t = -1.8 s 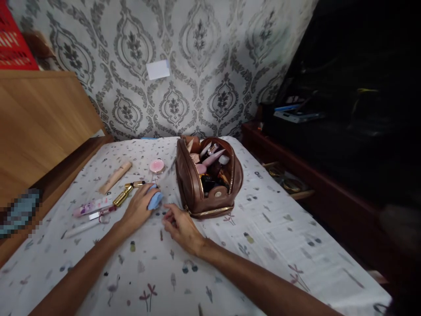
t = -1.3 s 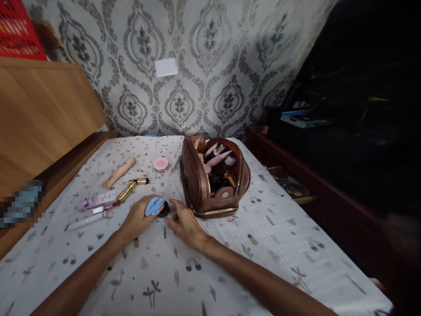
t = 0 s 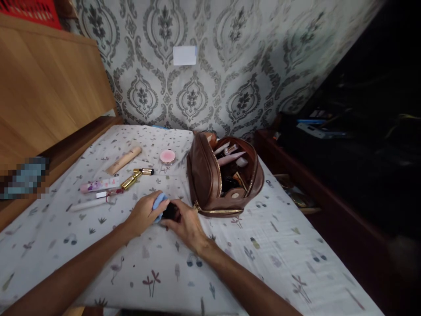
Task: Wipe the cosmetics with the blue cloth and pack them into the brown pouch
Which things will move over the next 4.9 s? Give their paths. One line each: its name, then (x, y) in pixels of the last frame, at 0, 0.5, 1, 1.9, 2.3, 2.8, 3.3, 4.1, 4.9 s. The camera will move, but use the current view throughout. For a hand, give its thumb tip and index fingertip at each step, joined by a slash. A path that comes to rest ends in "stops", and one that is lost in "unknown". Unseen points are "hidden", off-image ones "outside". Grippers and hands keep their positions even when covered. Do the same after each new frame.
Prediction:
blue cloth: (159, 204) (164, 204) (163, 205) (157, 214) (156, 212) (160, 208) (165, 206) (228, 204) (220, 189)
small jar with black lid: (170, 212) (175, 202) (174, 205) (172, 206) (174, 206) (177, 203) (192, 206) (256, 153) (221, 175)
left hand: (168, 199)/(159, 208) (171, 209)/(173, 195) (170, 207)/(170, 208) (169, 204)/(161, 212) (172, 204)/(155, 215) (169, 202)/(159, 214) (174, 188)/(174, 199) (221, 196)/(241, 177) (210, 194)/(236, 178)
right hand: (162, 222)/(164, 207) (174, 202)/(169, 196) (172, 204)/(170, 206) (168, 215)/(170, 199) (170, 215)/(173, 200) (174, 206)/(178, 205) (189, 216)/(193, 200) (252, 161)/(255, 153) (224, 177)/(220, 172)

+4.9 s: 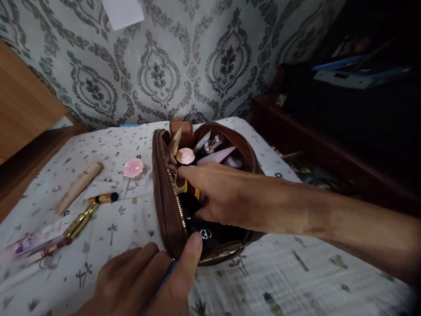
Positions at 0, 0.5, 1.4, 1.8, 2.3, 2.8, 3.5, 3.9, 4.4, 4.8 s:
blue cloth: (172, 265) (167, 284) outside (124, 255) (135, 226) (131, 181) (139, 172) (136, 180) (133, 184) (81, 213)
round pink compact: (134, 169) (134, 169) (134, 169) (134, 169) (134, 169) (134, 169) (139, 177) (142, 181) (142, 181) (133, 182)
left hand: (162, 265)/(203, 234) (166, 265)/(203, 233) (167, 278)/(185, 243) (131, 244)/(137, 229) (138, 220)/(140, 216) (133, 180)/(134, 166) (144, 170)/(142, 166) (140, 162)/(136, 172) (132, 179)/(135, 173) (73, 198)/(82, 189)
right hand: (197, 205)/(186, 201) (199, 194)/(195, 200) (192, 218)/(190, 238) outside (125, 284)/(114, 276) (130, 281)/(118, 282) (131, 283)/(119, 282) (131, 283)/(119, 284) (132, 279)/(118, 286) (128, 279)/(116, 288)

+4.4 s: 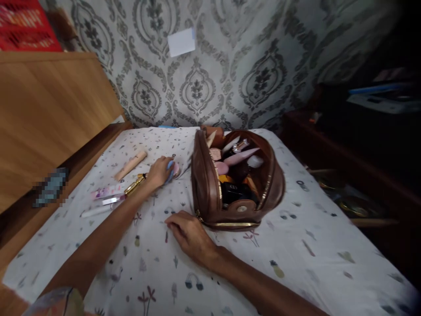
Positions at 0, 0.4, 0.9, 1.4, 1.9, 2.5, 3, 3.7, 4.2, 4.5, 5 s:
blue cloth: (170, 169) (135, 182) (144, 191) (165, 175) (167, 172) (169, 194) (170, 193) (158, 208) (158, 213) (162, 217) (161, 214)
round pink compact: (176, 169) (170, 169) (170, 169) (174, 170) (174, 174) (176, 194) (175, 200) (167, 215) (171, 208) (172, 210) (168, 226)
left hand: (171, 166)/(173, 162) (133, 170)/(137, 166) (142, 188)/(144, 184) (167, 167)/(168, 164) (175, 169)/(171, 164) (175, 191)/(175, 189) (178, 189)/(175, 188) (166, 189)/(166, 187) (156, 194)/(167, 182) (163, 192)/(169, 189) (159, 191)/(161, 200)
right hand: (172, 226)/(163, 228) (171, 224)/(163, 228) (168, 225)/(160, 225) (167, 226)/(160, 225) (168, 227)/(160, 226) (175, 222)/(166, 209) (175, 220)/(174, 197) (166, 219)/(169, 212) (176, 214)/(170, 210) (173, 212)/(166, 212) (166, 219)/(159, 232)

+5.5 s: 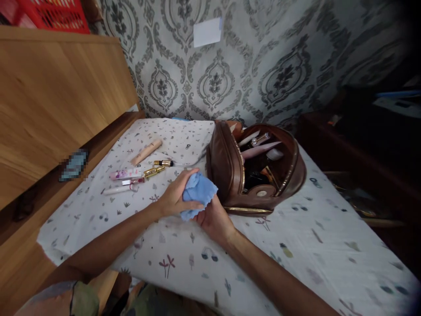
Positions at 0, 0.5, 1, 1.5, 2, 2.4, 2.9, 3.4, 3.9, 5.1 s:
blue cloth: (198, 193) (190, 190) (185, 177) (180, 175) (182, 174) (181, 174) (188, 181) (200, 194) (232, 179) (227, 181)
round pink compact: (194, 200) (198, 196) (194, 190) (185, 196) (189, 194) (192, 191) (196, 189) (226, 171) (275, 144) (259, 158)
left hand: (203, 204)/(199, 170) (194, 185)/(194, 179) (187, 174)/(191, 179) (184, 171)/(181, 181) (185, 170)/(186, 176) (186, 171)/(188, 175) (189, 189)/(188, 186) (211, 191)/(209, 188) (224, 177)/(241, 168) (221, 181)/(239, 165)
right hand: (203, 183)/(188, 193) (203, 184)/(189, 193) (199, 188)/(193, 185) (190, 198)/(192, 200) (190, 201)/(196, 195) (197, 201)/(196, 189) (201, 205)/(199, 188) (231, 188)/(230, 171) (283, 151)/(283, 143) (261, 162)/(259, 159)

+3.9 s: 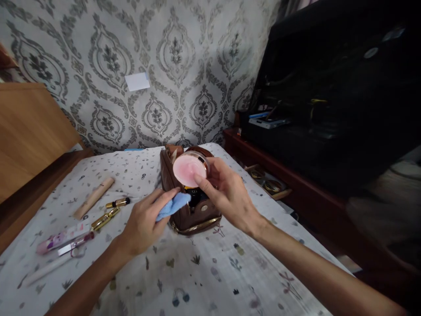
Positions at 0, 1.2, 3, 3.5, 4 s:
round pink compact: (191, 170) (195, 177) (179, 164) stops
right hand: (195, 175)/(196, 167) (197, 180)/(197, 177) (183, 168)/(182, 162) (185, 169)/(181, 165) (179, 157)/(172, 151)

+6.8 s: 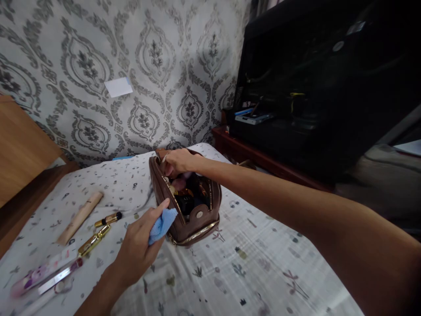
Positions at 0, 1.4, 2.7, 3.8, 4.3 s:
blue cloth: (162, 225) (162, 225) (162, 225) (126, 220) (110, 217)
round pink compact: (168, 169) (171, 174) (176, 173) (171, 174) (171, 174)
left hand: (163, 226)/(168, 201) (162, 226)/(167, 200) (163, 227)/(168, 201) (115, 232)/(126, 210) (106, 223)/(108, 214)
right hand: (173, 174)/(170, 169) (174, 177)/(169, 171) (182, 182)/(171, 168) (138, 277)/(127, 273) (135, 272)/(128, 272)

